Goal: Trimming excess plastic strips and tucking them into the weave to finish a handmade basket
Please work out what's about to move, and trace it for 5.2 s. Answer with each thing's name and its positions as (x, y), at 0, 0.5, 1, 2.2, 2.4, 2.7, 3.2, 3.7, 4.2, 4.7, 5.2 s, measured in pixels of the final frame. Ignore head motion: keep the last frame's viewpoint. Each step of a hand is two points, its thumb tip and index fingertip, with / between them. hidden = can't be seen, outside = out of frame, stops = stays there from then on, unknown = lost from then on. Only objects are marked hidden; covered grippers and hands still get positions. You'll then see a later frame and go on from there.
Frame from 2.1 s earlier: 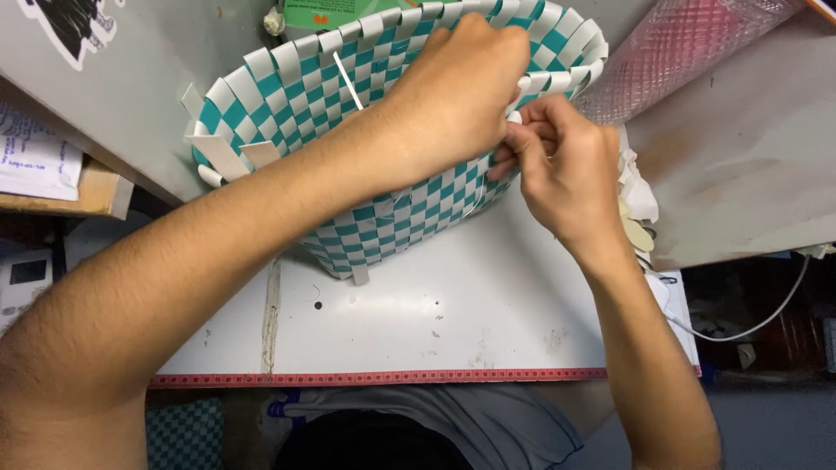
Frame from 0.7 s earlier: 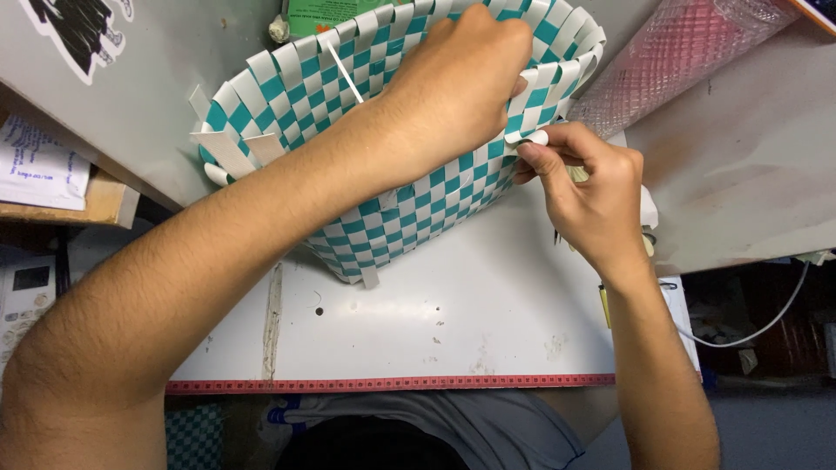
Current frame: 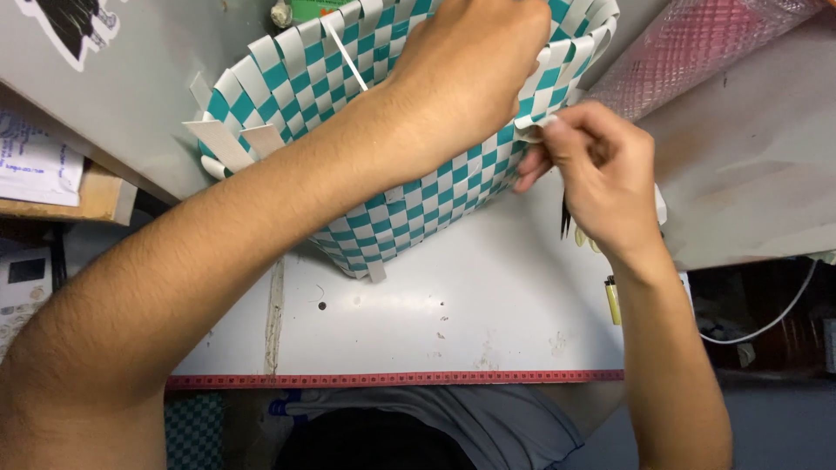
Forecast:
teal and white woven basket: (398, 131) (401, 130) (401, 127) (408, 125) (404, 125) (407, 124) (409, 125) (410, 125) (407, 127) (403, 127) (451, 96)
left hand: (516, 64)/(513, 64) (484, 84)/(513, 70) (482, 89)/(517, 72) (485, 87)/(513, 80) (492, 84)/(518, 68) (497, 82)/(525, 58) (518, 84)/(527, 55) (534, 62)/(528, 54) (530, 63)/(525, 52) (502, 71)/(512, 67) (637, 177)/(647, 175)
right hand: (548, 118)/(538, 140) (518, 184)/(528, 153) (518, 159)/(520, 153) (547, 158)/(548, 162) (534, 143)/(554, 130) (540, 132)/(545, 132) (553, 104)/(546, 121) (547, 112)/(539, 127) (553, 122)/(539, 137) (564, 142)/(543, 140) (607, 292)/(599, 293)

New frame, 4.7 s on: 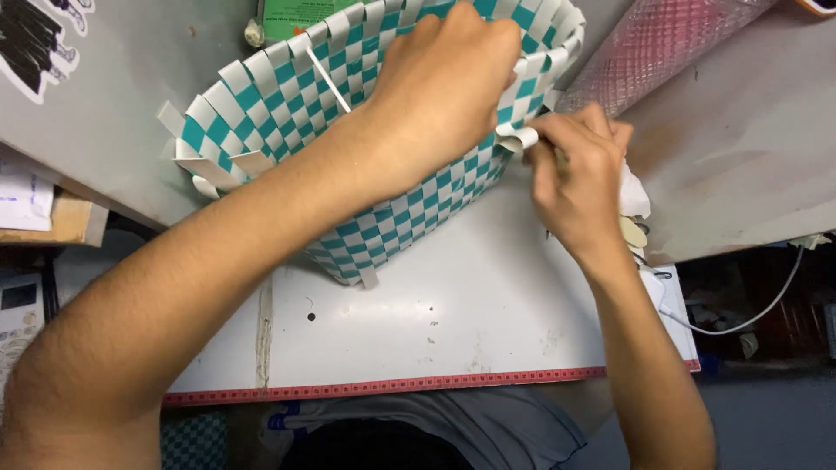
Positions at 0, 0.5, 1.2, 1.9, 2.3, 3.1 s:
teal and white woven basket: (379, 140) (414, 119) stops
left hand: (473, 80)/(482, 76) (600, 177)/(610, 175) (419, 395)/(418, 380) (477, 372)/(475, 374) (476, 382)/(479, 376) (470, 362)/(473, 354)
right hand: (540, 145)/(519, 144) (594, 290)/(586, 291) (638, 232)/(641, 224) (704, 304)/(695, 294) (690, 314)/(664, 310) (552, 132)/(551, 129)

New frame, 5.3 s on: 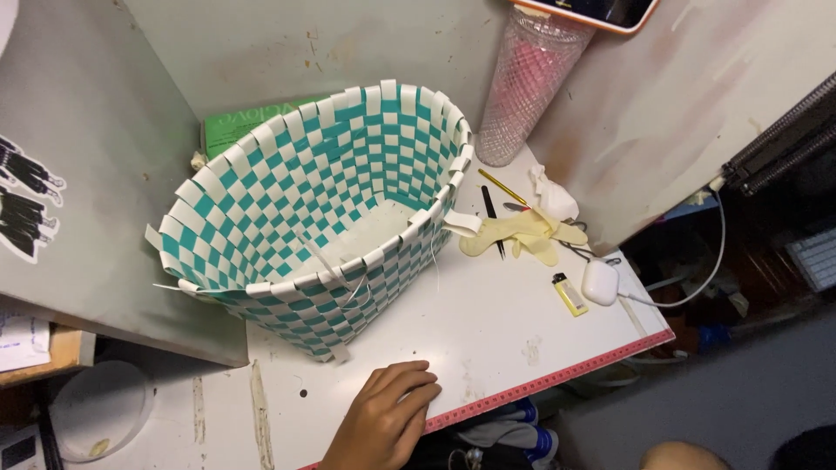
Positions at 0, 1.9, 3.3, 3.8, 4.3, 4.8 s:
teal and white woven basket: (320, 219) (320, 219) (383, 288) (388, 293) (377, 304) (421, 204)
left hand: (425, 404)/(440, 390) (303, 370)/(223, 336) (342, 424)/(352, 436) (395, 433)/(380, 377) (310, 379)/(323, 305) (360, 357)/(361, 302)

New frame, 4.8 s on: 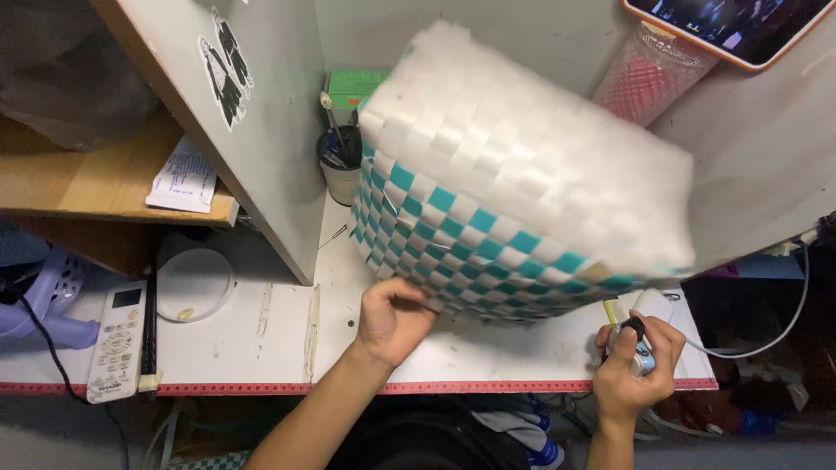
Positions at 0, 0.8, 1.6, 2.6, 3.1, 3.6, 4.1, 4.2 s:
teal and white woven basket: (503, 189) (475, 243) (464, 245) (479, 246) (529, 276) (505, 275) (456, 241) (444, 234)
left hand: (421, 300)/(433, 255) (489, 254)/(509, 194) (467, 261)/(477, 214) (408, 202)/(412, 160) (552, 287)/(569, 198) (494, 393)/(576, 236) (494, 321)/(523, 181) (485, 304)/(510, 170)
right hand: (630, 329)/(631, 322) (630, 330)/(632, 321) (629, 328)/(631, 320) (627, 326)/(633, 317) (634, 332)/(631, 334) (613, 331)/(629, 320) (615, 323)/(622, 311) (603, 325)/(614, 309)

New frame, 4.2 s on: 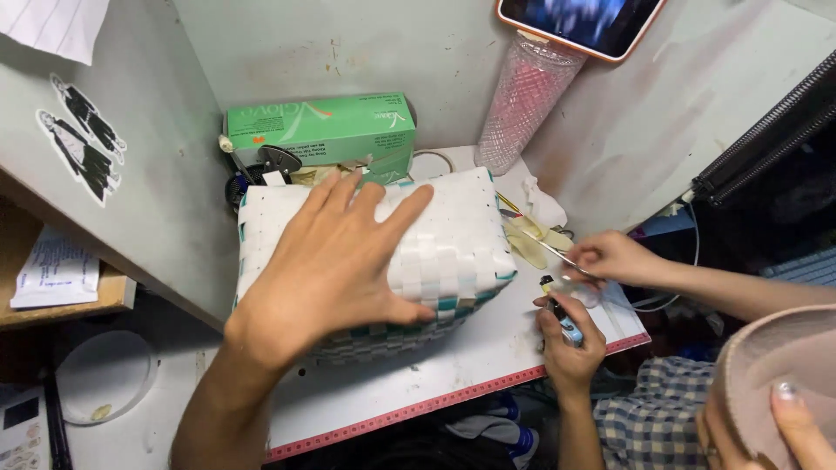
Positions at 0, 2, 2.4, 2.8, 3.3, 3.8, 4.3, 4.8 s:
teal and white woven basket: (376, 264) (365, 237) (367, 236) (367, 235) (364, 235) (361, 236) (346, 235) (377, 199)
light blue vape with black tip: (566, 324) hidden hidden hidden (489, 371) (479, 357) stops
left hand: (431, 323)/(426, 189) (420, 284)/(403, 163) (421, 284)/(403, 164) (422, 284)/(405, 164) (419, 284)/(402, 162) (415, 280)/(401, 165) (384, 236)/(360, 157) (363, 182)/(336, 116)

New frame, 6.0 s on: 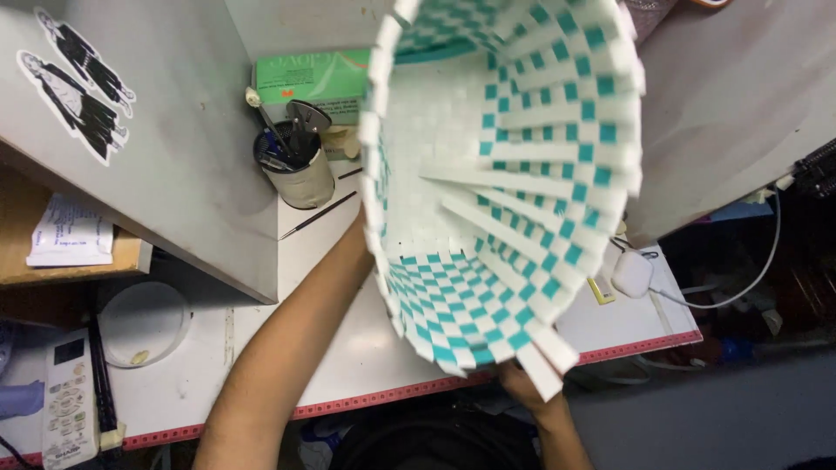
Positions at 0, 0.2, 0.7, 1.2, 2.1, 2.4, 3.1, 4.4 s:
teal and white woven basket: (494, 183) (518, 209) (487, 180) (452, 151) (502, 185) (489, 175) (462, 170) (439, 168)
left hand: (351, 120)/(380, 101) (356, 128)/(383, 109) (341, 196)/(363, 177) (333, 206)/(353, 187) (368, 137)/(389, 119) (370, 133)/(391, 114) (381, 99)/(410, 77) (416, 294)/(424, 267)
right hand: (502, 351)/(511, 322) (534, 361)/(532, 332) (546, 350)/(525, 322) (498, 338)/(492, 318) (543, 351)/(535, 323) (524, 344)/(518, 315) (511, 341)/(504, 314) (468, 327)/(470, 309)

